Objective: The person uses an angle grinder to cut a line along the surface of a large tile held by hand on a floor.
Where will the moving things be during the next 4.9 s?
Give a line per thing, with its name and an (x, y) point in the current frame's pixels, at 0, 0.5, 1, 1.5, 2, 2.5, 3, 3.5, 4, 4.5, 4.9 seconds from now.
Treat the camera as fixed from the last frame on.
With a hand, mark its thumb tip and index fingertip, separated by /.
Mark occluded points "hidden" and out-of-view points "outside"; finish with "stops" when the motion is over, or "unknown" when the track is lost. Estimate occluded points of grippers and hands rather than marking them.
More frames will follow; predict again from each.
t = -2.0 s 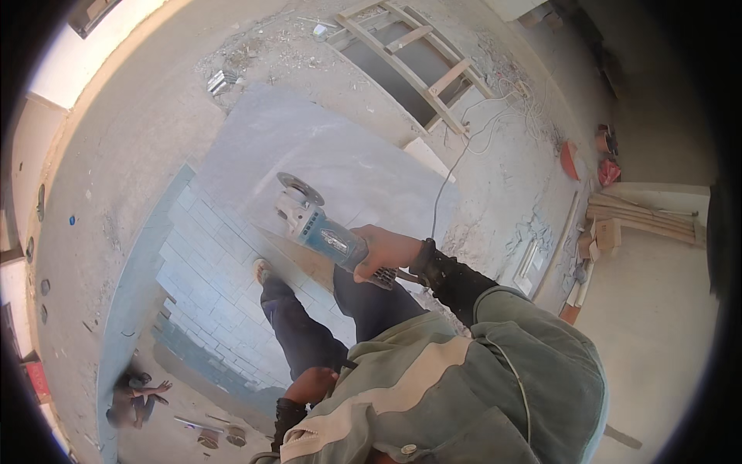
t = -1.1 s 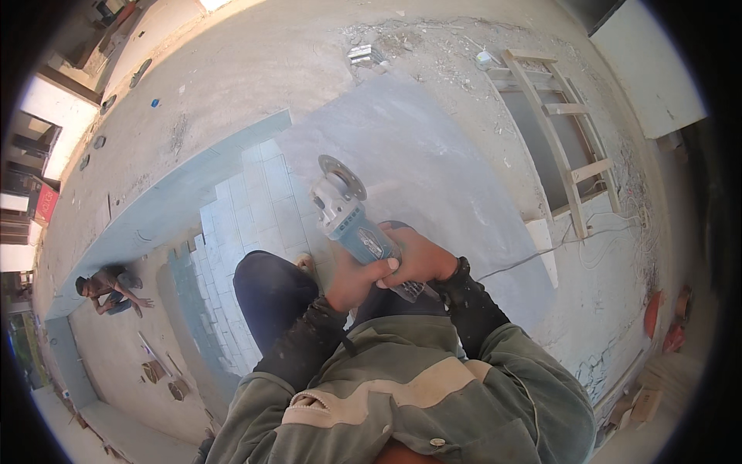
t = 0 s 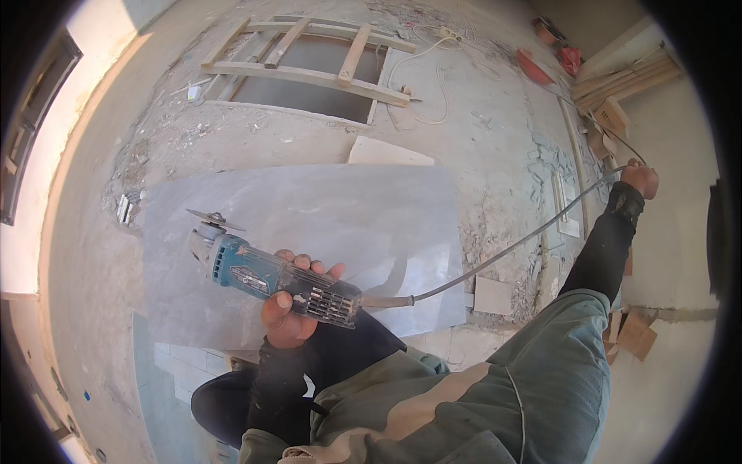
teal corded angle grinder: (267, 276) (294, 272) (276, 290) (279, 289) (299, 258) (296, 221) (252, 236) (264, 223) (269, 213) (225, 232) (206, 251)
left hand: (282, 300)/(282, 256) (315, 287)/(312, 255) (305, 298)/(295, 267) (303, 310)/(286, 267) (346, 309)/(331, 288) (339, 275)/(323, 263) (289, 278)/(291, 257) (299, 269)/(292, 250) (308, 270)/(294, 246) (282, 267)/(269, 251) (260, 270)/(251, 257)
right hand: (626, 163)/(628, 166) (597, 216)/(597, 219) (322, 271)/(318, 283) (300, 336)/(287, 296) (305, 299)/(298, 278) (283, 230)/(287, 231) (245, 247)/(250, 237) (258, 222)/(261, 227) (267, 219)/(262, 216) (224, 254)/(225, 243) (214, 270)/(215, 261)

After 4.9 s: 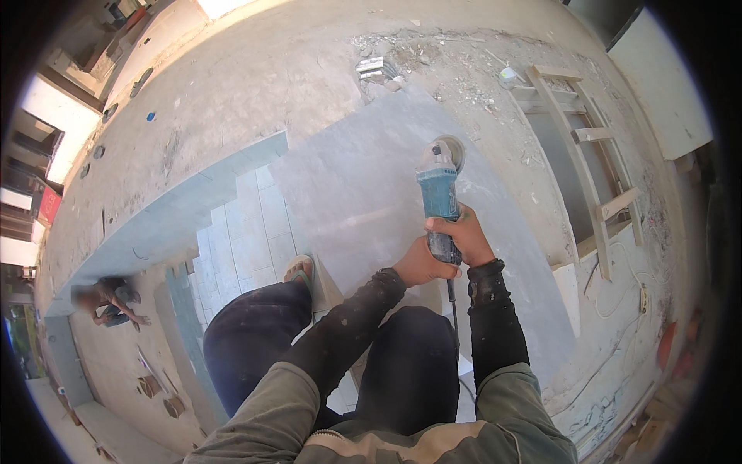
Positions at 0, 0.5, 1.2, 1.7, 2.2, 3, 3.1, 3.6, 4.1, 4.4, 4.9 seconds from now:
teal corded angle grinder: (439, 201) (423, 168) (393, 109) (394, 101) stops
left hand: (457, 273)/(458, 253) (384, 263)/(366, 200) (376, 265)/(362, 200) stops
right hand: (429, 223)/(433, 216) (409, 188)/(416, 183) (383, 125)/(400, 122) (384, 115)/(397, 117) (384, 112)/(397, 116) (385, 112)/(397, 115) (386, 112)/(398, 116) (386, 112)/(398, 116) (386, 114)/(397, 119) stops

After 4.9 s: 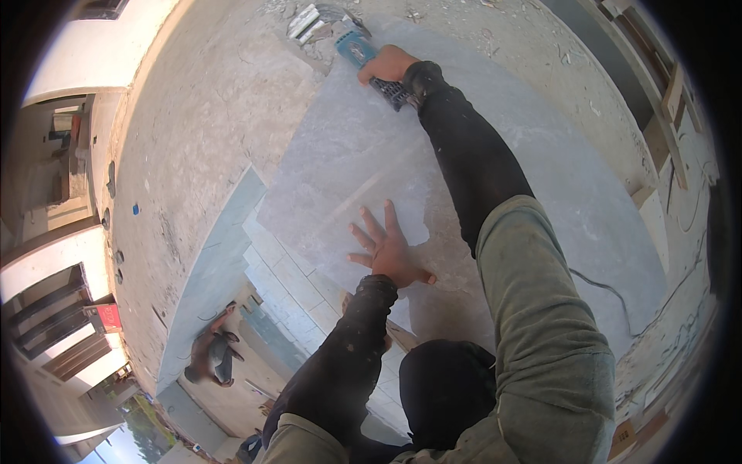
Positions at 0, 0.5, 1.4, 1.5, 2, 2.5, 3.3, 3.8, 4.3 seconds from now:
teal corded angle grinder: (362, 55) (359, 51) (357, 51) (358, 52) (364, 55) (368, 62) (375, 69) (368, 60) (363, 56)
right hand: (361, 82)/(377, 75) (357, 78)/(374, 73) (356, 77)/(373, 73) (357, 77)/(374, 73) (363, 84)/(380, 76) (368, 90)/(386, 84) (378, 98)/(394, 91) (369, 88)/(384, 83) (362, 84)/(377, 78)

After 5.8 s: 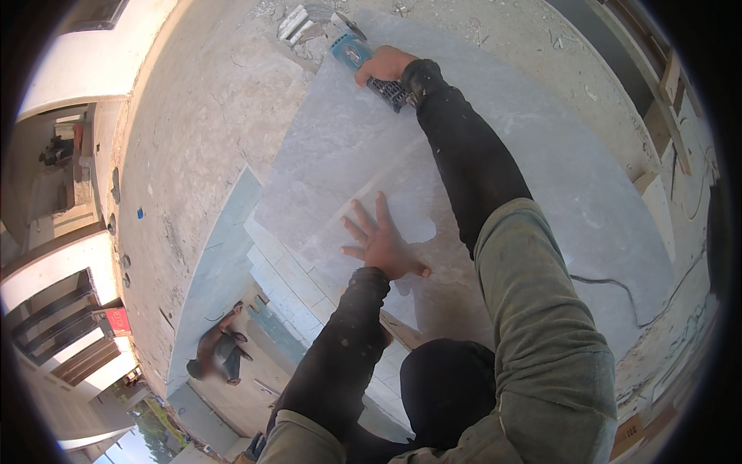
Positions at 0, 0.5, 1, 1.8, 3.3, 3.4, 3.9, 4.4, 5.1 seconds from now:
teal corded angle grinder: (356, 56) (356, 56) (361, 60) (364, 62) (367, 62) (367, 62) (373, 71) stops
right hand: (359, 86)/(373, 78) (357, 84)/(373, 79) (364, 89)/(378, 82) (367, 91)/(382, 82) (369, 91)/(385, 84) (370, 91)/(386, 84) (377, 100)/(392, 94) stops

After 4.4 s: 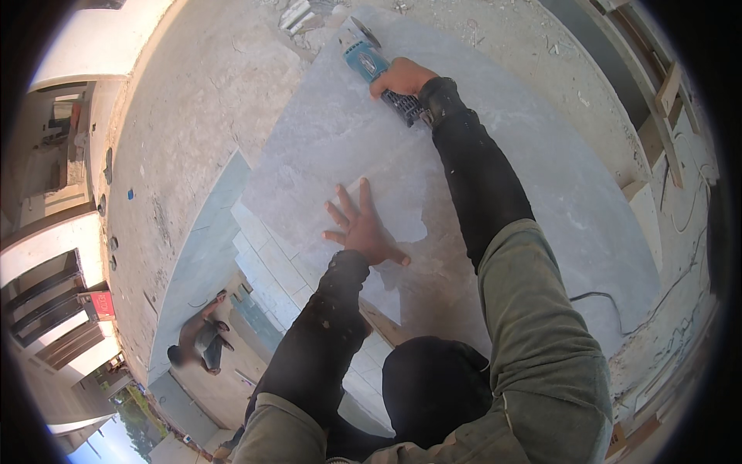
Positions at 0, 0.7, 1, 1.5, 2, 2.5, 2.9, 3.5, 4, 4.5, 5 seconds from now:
teal corded angle grinder: (371, 66) (367, 64) (375, 70) (378, 73) (373, 69) (379, 74) (387, 88) (384, 81) (379, 76) (384, 83) (391, 93)
right hand: (373, 95)/(389, 89) (368, 92)/(385, 87) (377, 99)/(391, 91) (381, 105)/(395, 94) (376, 98)/(390, 87) (380, 105)/(394, 97) (391, 120)/(405, 109) (387, 112)/(400, 106) (382, 108)/(395, 99) (387, 116)/(399, 107) (397, 126)/(409, 116)

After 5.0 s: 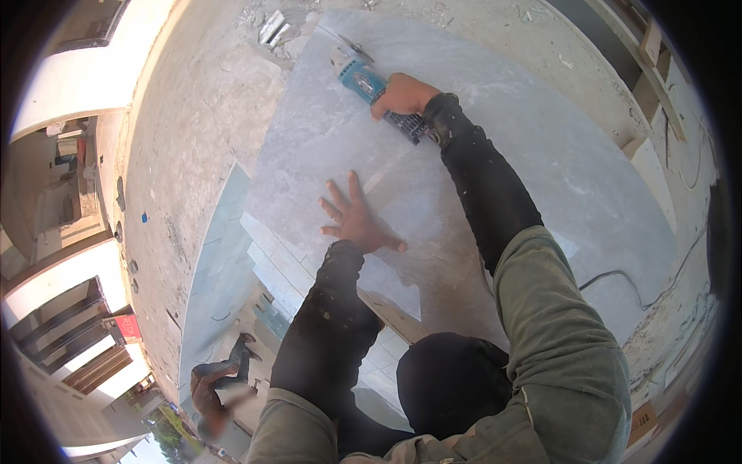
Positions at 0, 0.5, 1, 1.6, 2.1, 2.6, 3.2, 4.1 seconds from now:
teal corded angle grinder: (368, 86) (360, 77) (361, 80) (375, 91) (367, 85) (369, 84) (384, 98) (374, 88)
right hand: (377, 117)/(390, 105) (367, 108)/(379, 98) (368, 110)/(382, 102) (382, 123)/(395, 112) (375, 115)/(387, 103) (374, 114)/(386, 107) (390, 132)/(403, 121) (379, 117)/(392, 111)

